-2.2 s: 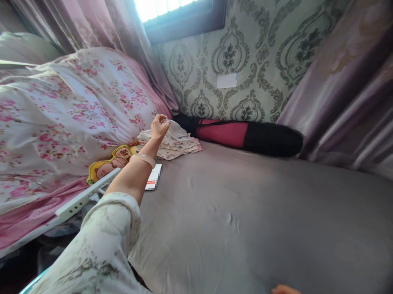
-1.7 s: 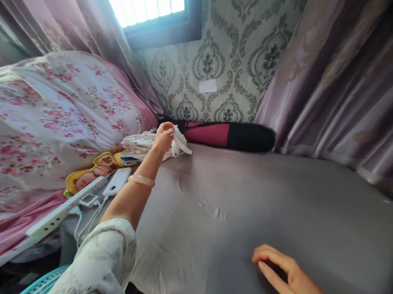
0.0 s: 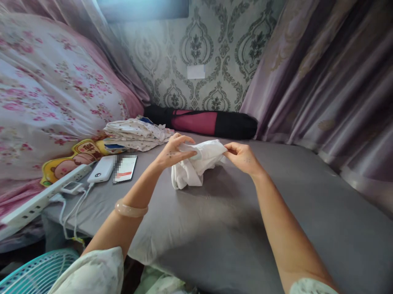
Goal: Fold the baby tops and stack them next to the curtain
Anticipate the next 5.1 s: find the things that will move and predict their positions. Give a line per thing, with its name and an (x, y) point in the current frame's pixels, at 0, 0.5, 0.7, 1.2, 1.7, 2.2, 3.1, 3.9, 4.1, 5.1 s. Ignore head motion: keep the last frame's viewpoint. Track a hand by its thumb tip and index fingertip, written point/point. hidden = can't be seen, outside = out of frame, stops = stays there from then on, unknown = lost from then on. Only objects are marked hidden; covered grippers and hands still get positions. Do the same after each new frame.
white long-sleeved baby top: (196, 162) (205, 171) (205, 170) (224, 177) (223, 180) (223, 172) (210, 169) (211, 173) (213, 171) (219, 148)
left hand: (196, 153)/(195, 144) (208, 152)/(210, 150) (208, 152)/(209, 151) (222, 159)/(223, 163) (226, 159)/(224, 165) (219, 183)/(209, 180) (183, 147)/(182, 151) (196, 153)/(195, 152) (202, 150)/(200, 151) (206, 104)/(200, 105)
right hand: (221, 151)/(219, 150) (224, 159)/(221, 157) (223, 162)/(219, 165) (240, 162)/(244, 169) (226, 164)/(227, 166) (231, 154)/(230, 158) (241, 154)/(237, 157) (237, 156)/(235, 160) (238, 154)/(237, 158) (271, 114)/(266, 118)

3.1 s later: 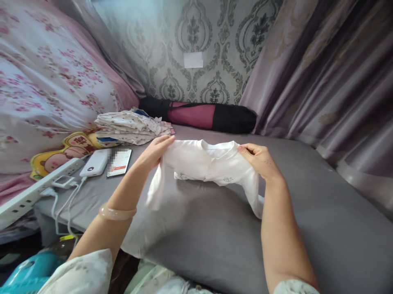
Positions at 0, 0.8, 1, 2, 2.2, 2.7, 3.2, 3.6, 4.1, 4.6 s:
white long-sleeved baby top: (206, 163) (206, 167) (208, 165) (215, 142) (228, 125) (223, 128) (221, 130) (225, 134) (220, 155) (215, 183)
left hand: (178, 140)/(177, 145) (191, 146)/(191, 146) (197, 144)/(196, 145) (202, 94)/(195, 95) (202, 91)/(197, 93) (209, 93)/(205, 96) (205, 99)/(204, 103) (201, 102)/(201, 105) (189, 91)/(189, 99) (199, 144)/(199, 146)
right hand: (237, 148)/(234, 151) (233, 150)/(232, 154) (234, 148)/(234, 153) (270, 105)/(265, 110) (270, 104)/(265, 110) (266, 104)/(262, 109) (259, 111)/(255, 115) (259, 112)/(255, 119) (280, 105)/(274, 119) (235, 153)/(235, 158)

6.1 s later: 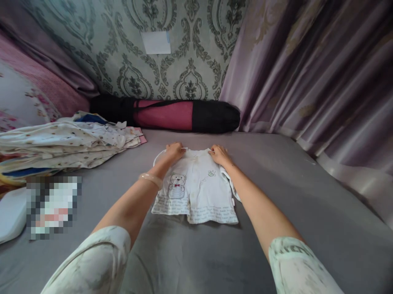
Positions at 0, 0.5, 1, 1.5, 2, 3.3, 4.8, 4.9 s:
white long-sleeved baby top: (196, 185) (195, 183) (195, 181) (195, 180) (194, 179) (191, 178) (193, 181) (191, 182)
left hand: (184, 149)/(182, 149) (183, 148)/(181, 148) (206, 157)/(207, 155) (220, 162)/(224, 159) (222, 162)/(221, 155) (222, 162)/(221, 154) (157, 189)/(153, 173) (153, 187)/(152, 176)
right hand: (210, 151)/(210, 151) (210, 150)/(211, 149) (250, 180)/(254, 186) (252, 183)/(253, 183) (262, 166)/(262, 165) (236, 166)/(240, 160) (201, 156)/(207, 149) (199, 154)/(200, 147)

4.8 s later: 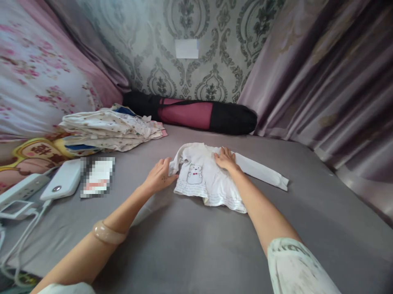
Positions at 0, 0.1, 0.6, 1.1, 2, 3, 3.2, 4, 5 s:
left hand: (177, 176)/(173, 162) (173, 174)/(172, 165) (157, 150)/(156, 151) (146, 147)/(147, 146) (191, 151)/(190, 147) (160, 153)/(157, 151) (168, 169)/(164, 172) (180, 182)/(173, 183) (197, 203)/(199, 195)
right hand: (216, 153)/(221, 148) (214, 151)/(215, 145) (195, 149)/(195, 146) (189, 152)/(194, 145) (192, 152)/(194, 145) (212, 147)/(210, 142) (238, 166)/(234, 169) (239, 196)/(241, 199) (214, 204)/(210, 203)

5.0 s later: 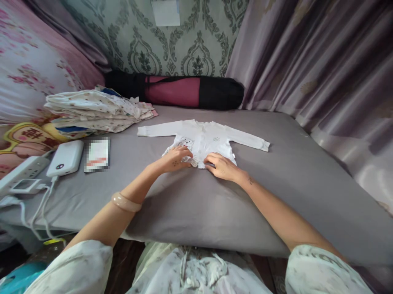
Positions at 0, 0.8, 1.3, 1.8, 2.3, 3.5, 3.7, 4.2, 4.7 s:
left hand: (192, 165)/(193, 160) (192, 150)/(186, 155) (194, 152)/(193, 156) (188, 161)/(190, 161) (171, 152)/(168, 156) (206, 155)/(204, 145) stops
right hand: (206, 165)/(203, 166) (201, 170)/(202, 163) (215, 142)/(217, 150) (203, 166)/(204, 169) (180, 142)/(180, 139) (210, 151)/(211, 143) (209, 152)/(210, 143) (225, 142)/(221, 137) (257, 141)/(255, 139)

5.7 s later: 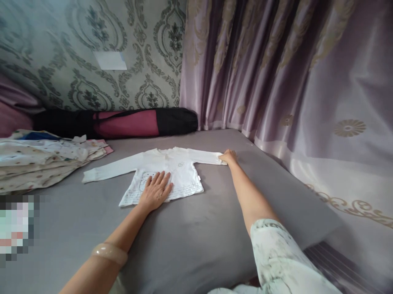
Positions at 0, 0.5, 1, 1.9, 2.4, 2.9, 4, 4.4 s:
left hand: (171, 185)/(168, 174) (172, 184)/(170, 174) (180, 162)/(180, 157) (195, 162)/(190, 150) (197, 163)/(191, 150) (157, 157)/(159, 153) (153, 164)/(154, 148) (155, 161)/(158, 155)
right hand: (221, 158)/(225, 155) (205, 148)/(205, 147) (207, 144)/(206, 145) (216, 136)/(216, 137) (195, 132)/(196, 134) (176, 139)/(178, 142) (158, 154)/(157, 157) (164, 153)/(160, 153)

